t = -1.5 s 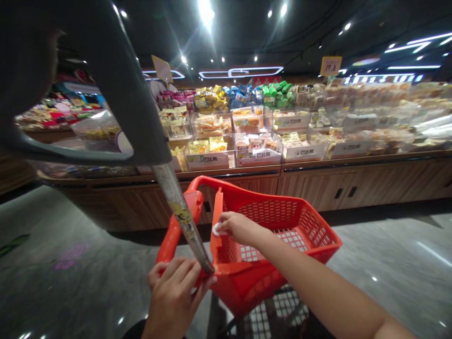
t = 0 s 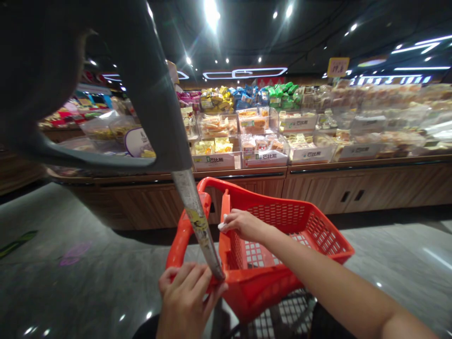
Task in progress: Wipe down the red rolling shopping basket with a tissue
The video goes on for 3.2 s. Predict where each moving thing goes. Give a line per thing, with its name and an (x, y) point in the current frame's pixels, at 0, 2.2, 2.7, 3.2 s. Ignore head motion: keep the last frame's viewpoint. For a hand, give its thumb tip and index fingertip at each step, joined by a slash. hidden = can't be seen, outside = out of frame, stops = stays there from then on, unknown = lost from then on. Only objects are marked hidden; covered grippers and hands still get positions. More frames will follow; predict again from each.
white tissue: (222, 226) (222, 206) (222, 207) (222, 214)
right hand: (228, 228)/(221, 234) (224, 210)/(222, 213) (224, 210)/(221, 214) (225, 218)/(220, 221)

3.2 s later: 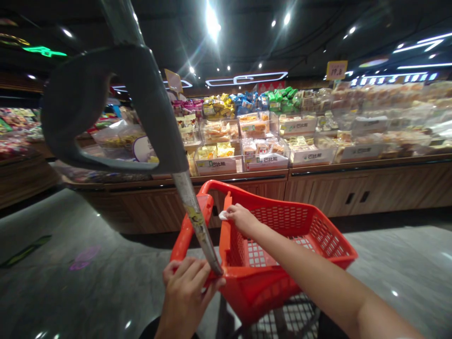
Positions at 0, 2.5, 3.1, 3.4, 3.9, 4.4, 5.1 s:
red rolling shopping basket: (263, 251) (262, 261) stops
white tissue: (224, 216) hidden outside outside outside outside outside
right hand: (227, 220)/(223, 223) (247, 304)/(253, 310) (257, 338)/(257, 331) outside outside outside outside

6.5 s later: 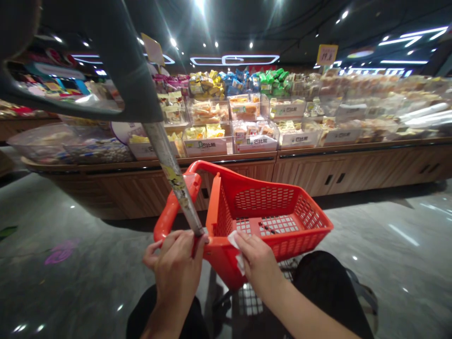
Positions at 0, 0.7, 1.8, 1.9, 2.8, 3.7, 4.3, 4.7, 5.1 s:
red rolling shopping basket: (249, 222) (250, 221) (249, 219) (247, 220) (242, 218) (238, 215) stops
white tissue: (237, 246) (222, 243) (263, 230) (259, 231) (262, 232) (245, 231) (259, 232) (277, 234) (292, 240)
left hand: (205, 235)/(198, 239) (203, 234)/(195, 239) (206, 249)/(211, 233) (220, 245)/(225, 232) (224, 239)/(221, 223) (218, 229)/(212, 225) (215, 227)/(210, 223) (211, 227)/(205, 223) (209, 224)/(203, 223)
right hand: (244, 250)/(230, 234) (226, 254)/(216, 239) (273, 237)/(261, 228) (269, 239)/(257, 232) (269, 242)/(256, 227) (252, 245)/(241, 227) (268, 247)/(255, 230) (283, 246)/(272, 230) (297, 247)/(286, 232)

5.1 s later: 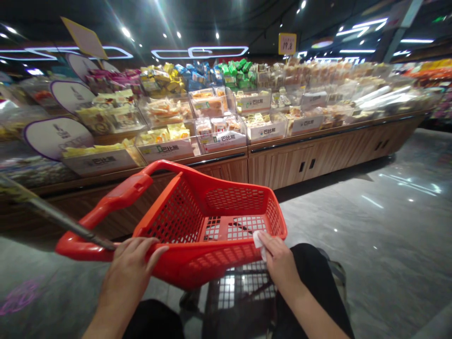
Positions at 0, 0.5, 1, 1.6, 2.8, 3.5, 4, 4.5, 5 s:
red rolling shopping basket: (198, 224) (197, 223) (193, 223) (193, 222) (187, 223) (180, 224) (179, 225) (177, 226) (175, 229)
white tissue: (258, 241) (234, 240) (243, 242) (259, 242) (269, 242) (255, 246) (255, 239) (253, 235) (252, 239)
left hand: (161, 246)/(157, 244) (220, 245)/(216, 242) (217, 243)/(212, 244) (217, 244)/(211, 247) (203, 248)/(198, 246) (243, 258)/(238, 260) (241, 261)/(235, 263) (238, 270)/(233, 272) (237, 281)/(229, 281)
right hand: (265, 247)/(252, 233) (241, 252)/(227, 239) (251, 252)/(238, 237) (262, 243)/(254, 238) (271, 241)/(265, 242) (256, 244)/(252, 246) (256, 241)/(251, 242) stops

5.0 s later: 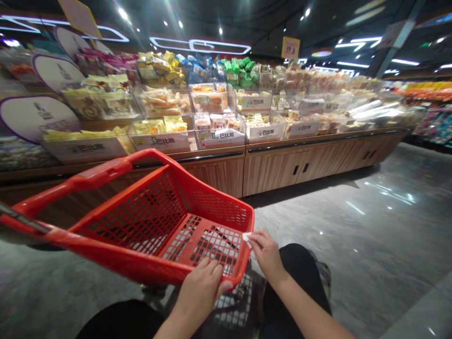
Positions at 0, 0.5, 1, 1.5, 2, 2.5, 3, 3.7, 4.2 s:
red rolling shopping basket: (168, 225) (168, 229) (168, 229) (171, 228) (172, 231) (176, 233) (182, 232) stops
white tissue: (247, 238) (249, 242) (242, 262) (249, 240) (238, 264) (248, 246) (248, 254) (231, 267) (233, 269)
left hand: (229, 280)/(221, 280) (231, 294)/(220, 291) (232, 293)/(220, 290) (230, 290)/(220, 286) (219, 301)/(208, 298) (217, 318)/(203, 304) (204, 325)/(192, 305) (220, 285)/(219, 295) (221, 290)/(221, 295)
right hand: (250, 241)/(245, 240) (253, 245)/(247, 245) (248, 266)/(241, 267) (253, 242)/(247, 245) (244, 267)/(237, 269) (250, 244)/(247, 248) (249, 253)/(246, 257) (241, 269)/(231, 268) (241, 274)/(232, 271)

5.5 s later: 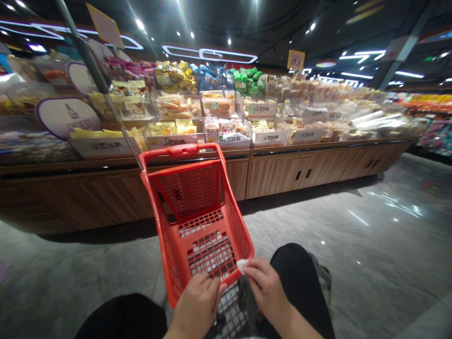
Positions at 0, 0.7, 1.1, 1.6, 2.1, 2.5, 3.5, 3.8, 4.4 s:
white tissue: (242, 266) (248, 264) (239, 256) (235, 258) (239, 251) (231, 227) (229, 225) (227, 242) (228, 233)
left hand: (222, 284)/(220, 290) (212, 287)/(211, 292) (228, 276)/(224, 283) (223, 274)/(219, 282) (223, 274)/(220, 283) (222, 277)/(219, 286) (214, 290)/(214, 295) (210, 294)/(211, 298) (208, 296)/(204, 299)
right hand: (251, 270)/(241, 269) (250, 263)/(245, 254) (245, 254)/(237, 250) (241, 258)/(233, 256) (239, 262)/(235, 253) (237, 229)/(232, 231) (234, 224)/(232, 229) (233, 241)/(228, 245) (233, 235)/(230, 240)

